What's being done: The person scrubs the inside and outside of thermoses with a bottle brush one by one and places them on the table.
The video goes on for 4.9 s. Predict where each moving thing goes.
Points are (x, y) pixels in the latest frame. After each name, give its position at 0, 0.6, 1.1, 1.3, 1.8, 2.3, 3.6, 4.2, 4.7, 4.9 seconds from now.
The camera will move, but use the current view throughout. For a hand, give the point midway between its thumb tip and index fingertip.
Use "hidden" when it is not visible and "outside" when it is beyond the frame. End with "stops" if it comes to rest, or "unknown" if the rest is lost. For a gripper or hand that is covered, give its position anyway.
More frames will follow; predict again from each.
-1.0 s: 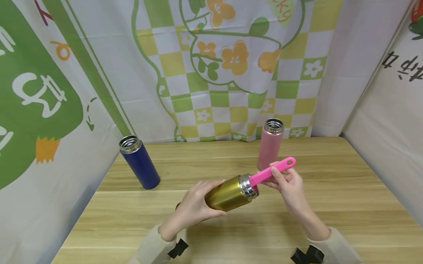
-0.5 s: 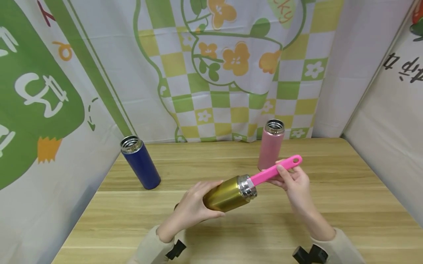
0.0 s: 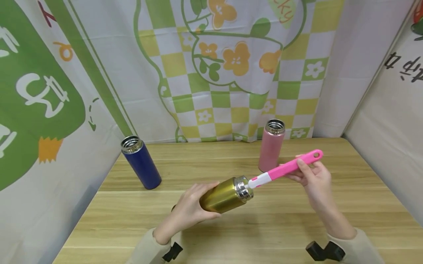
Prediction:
pink-handled bottle brush with yellow sponge: (260, 180) (270, 178) (270, 178) (269, 178) (267, 178) (253, 185) (256, 183) (263, 183) (269, 181) (271, 180)
right hand: (288, 158) (300, 158) (300, 158) (299, 158) (295, 158) (276, 167) (285, 163) (292, 162) (300, 160) (302, 160)

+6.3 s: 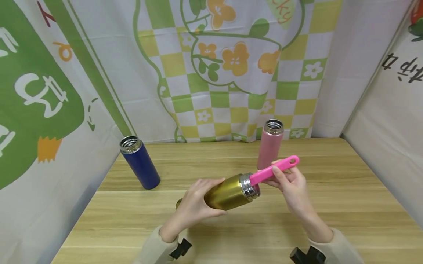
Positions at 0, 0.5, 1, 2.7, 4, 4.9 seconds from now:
gold thermos: (219, 196) (220, 196) (215, 197) (210, 203) (186, 201) (194, 201)
pink-handled bottle brush with yellow sponge: (251, 180) (252, 180) (257, 180) (275, 180) (335, 166) (296, 161)
left hand: (219, 195) (219, 196) (216, 196) (210, 202) (189, 200) (196, 199)
right hand: (266, 165) (270, 166) (284, 160) (307, 159) (376, 158) (333, 151)

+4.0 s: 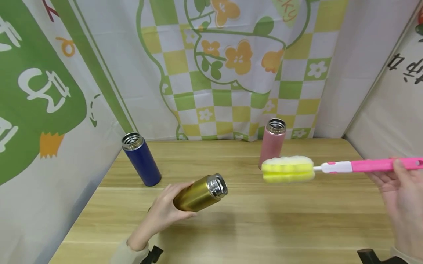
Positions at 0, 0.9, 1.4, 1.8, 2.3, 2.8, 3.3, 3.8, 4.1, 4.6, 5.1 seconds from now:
gold thermos: (187, 199) (195, 199) (198, 198) (199, 196) (198, 193) (197, 188) (194, 183) (193, 181) (193, 183) (194, 186) (198, 190)
pink-handled bottle brush with yellow sponge: (338, 167) (299, 161) (285, 158) (283, 157) (283, 159) (287, 162) (288, 167) (288, 171) (288, 172) (286, 170) (285, 161)
left hand: (190, 198) (197, 197) (201, 198) (202, 197) (201, 192) (201, 186) (199, 182) (197, 180) (197, 181) (198, 185) (202, 189)
right hand: (380, 159) (336, 152) (321, 148) (319, 146) (319, 147) (322, 149) (322, 152) (319, 154) (318, 154) (316, 153) (318, 149)

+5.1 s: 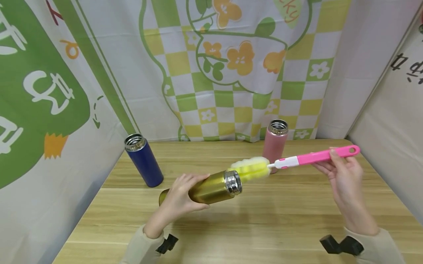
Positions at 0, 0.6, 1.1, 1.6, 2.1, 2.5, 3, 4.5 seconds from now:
gold thermos: (200, 191) (203, 193) (203, 191) (202, 190) (199, 187) (195, 185) (198, 184) (218, 195)
pink-handled bottle brush with yellow sponge: (287, 162) (286, 158) (286, 157) (288, 160) (288, 167) (288, 170) (290, 170) (278, 149)
left hand: (204, 190) (206, 192) (207, 190) (206, 188) (202, 184) (200, 183) (196, 181) (207, 178)
right hand: (320, 150) (321, 149) (323, 148) (323, 150) (321, 153) (320, 154) (323, 156) (306, 144)

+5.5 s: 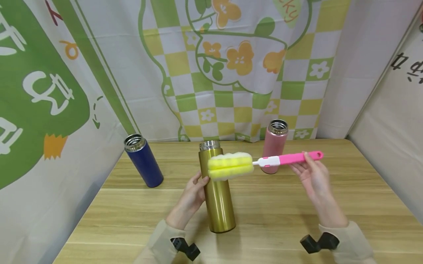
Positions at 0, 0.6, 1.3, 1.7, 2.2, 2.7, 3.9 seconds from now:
gold thermos: (217, 189) (213, 183) (211, 181) (210, 181) (214, 188) (216, 194) (215, 185)
pink-handled bottle brush with yellow sponge: (269, 161) (268, 174) (268, 193) (269, 195) (267, 178) (270, 159) (268, 170)
left hand: (205, 171) (202, 168) (195, 162) (194, 161) (198, 165) (201, 170) (198, 163)
right hand: (295, 153) (293, 161) (289, 172) (289, 174) (291, 162) (296, 151) (292, 158)

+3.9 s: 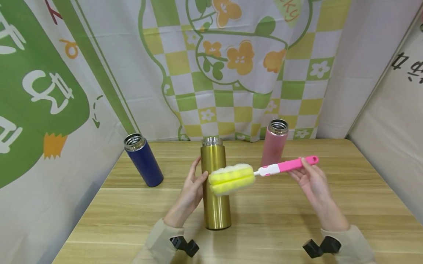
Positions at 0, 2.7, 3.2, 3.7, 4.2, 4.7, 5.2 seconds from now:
pink-handled bottle brush with yellow sponge: (268, 170) (285, 172) (283, 165) (276, 150) (273, 153) (273, 164) (273, 175)
left hand: (198, 162) (199, 167) (202, 170) (205, 172) (206, 172) (201, 169) (198, 166)
right hand: (292, 158) (308, 162) (308, 159) (301, 146) (299, 148) (298, 155) (296, 164)

